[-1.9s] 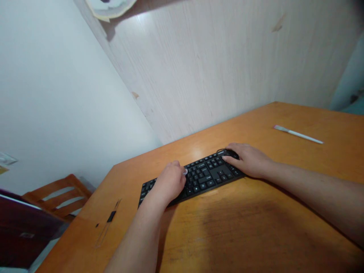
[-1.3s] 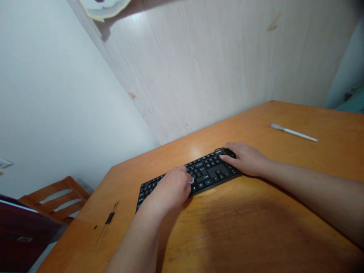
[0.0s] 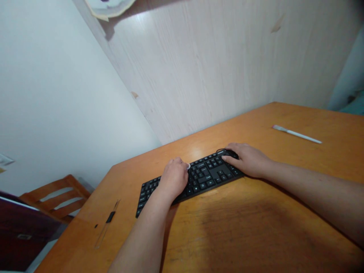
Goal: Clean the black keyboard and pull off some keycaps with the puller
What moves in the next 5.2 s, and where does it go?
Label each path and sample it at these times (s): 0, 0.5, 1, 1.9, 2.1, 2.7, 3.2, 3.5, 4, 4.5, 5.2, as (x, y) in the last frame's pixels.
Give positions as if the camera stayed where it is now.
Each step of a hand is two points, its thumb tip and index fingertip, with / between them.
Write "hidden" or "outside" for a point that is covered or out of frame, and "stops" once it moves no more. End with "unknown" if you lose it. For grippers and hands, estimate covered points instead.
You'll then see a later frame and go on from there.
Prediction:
crumpled white tissue: (188, 167) (193, 173) (198, 179) (187, 159) (189, 162) (196, 169) (204, 176) (206, 181) (207, 188) (207, 176) (206, 183)
left hand: (185, 170)/(188, 171) (191, 175)/(193, 180) (195, 183)/(196, 189) (187, 164)/(189, 162) (187, 165)/(190, 164) (195, 171)/(195, 177) (203, 179)/(203, 184) (204, 185)/(203, 190) (204, 189)/(202, 197) (207, 179)/(207, 185) (204, 186)/(203, 195)

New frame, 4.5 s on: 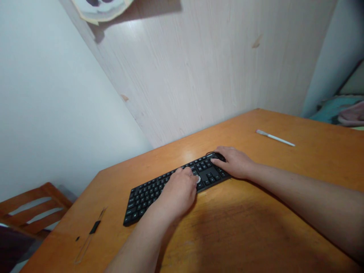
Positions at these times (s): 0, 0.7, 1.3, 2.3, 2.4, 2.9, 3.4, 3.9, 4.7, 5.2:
crumpled white tissue: (197, 179) (195, 186) (199, 192) (181, 164) (183, 162) (191, 163) (192, 162) (194, 162) (204, 177) (208, 188)
left hand: (197, 183)/(197, 189) (193, 189)/(193, 198) (197, 193)/(194, 203) (183, 165)/(185, 163) (184, 163)/(184, 163) (189, 165)/(192, 169) (191, 164)/(192, 167) (192, 165)/(193, 169) (202, 181)/(200, 189) (208, 189)/(207, 197)

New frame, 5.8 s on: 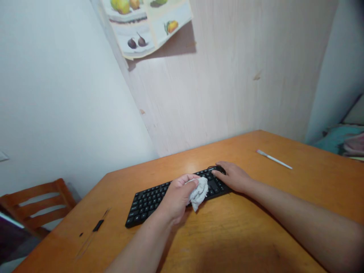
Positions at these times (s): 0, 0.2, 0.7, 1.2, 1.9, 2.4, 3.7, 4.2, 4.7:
crumpled white tissue: (198, 192) (198, 191) (199, 190) (201, 189) (212, 172) (220, 166) (201, 178) (207, 194) (207, 168)
left hand: (200, 181)/(200, 181) (200, 180)/(201, 180) (201, 178)/(201, 180) (189, 176)/(201, 175) (202, 179)/(195, 165) (204, 208)/(190, 174) stops
right hand: (214, 171)/(215, 167) (215, 168)/(216, 161) (204, 186)/(197, 176) (201, 196)/(197, 176) (212, 176)/(206, 171) (220, 169)/(218, 166) (200, 179)/(202, 180) (208, 196)/(212, 199) (207, 170)/(205, 169)

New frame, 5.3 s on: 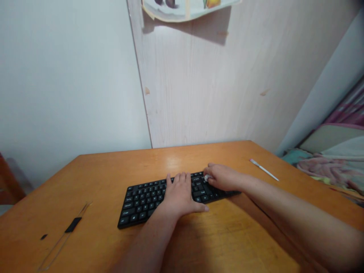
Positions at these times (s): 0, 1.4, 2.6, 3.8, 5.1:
crumpled white tissue: (207, 177) (206, 170) (225, 195) (218, 181) (215, 168)
right hand: (210, 179)/(208, 180) (208, 170)/(206, 170) (227, 196)/(226, 198) (219, 182)/(218, 181) (217, 169)/(214, 168)

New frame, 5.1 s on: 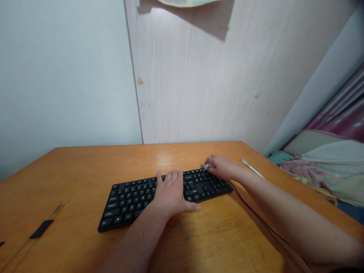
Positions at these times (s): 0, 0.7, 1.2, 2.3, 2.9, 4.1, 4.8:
crumpled white tissue: (208, 167) (219, 184) (221, 186) (216, 190) (212, 168) (217, 170) (219, 178)
right hand: (209, 168)/(207, 167) (222, 188)/(218, 187) (224, 189)/(220, 188) (218, 192)/(218, 193) (214, 170)/(211, 169) (220, 172)/(216, 171) (221, 178)/(220, 179)

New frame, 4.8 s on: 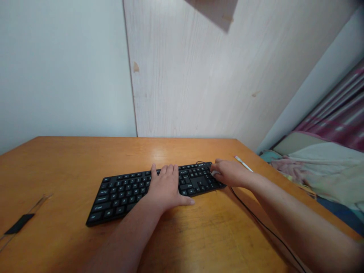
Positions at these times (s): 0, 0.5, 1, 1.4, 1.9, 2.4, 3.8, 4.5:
crumpled white tissue: (214, 173) (221, 184) (212, 160) (211, 164) (219, 177) (222, 172) (225, 180) (220, 186)
right hand: (216, 173)/(215, 175) (224, 186)/(223, 187) (214, 162)/(211, 162) (212, 165)/(210, 165) (223, 180)/(218, 179) (225, 175)/(221, 175) (226, 182)/(224, 183) (220, 187)/(221, 189)

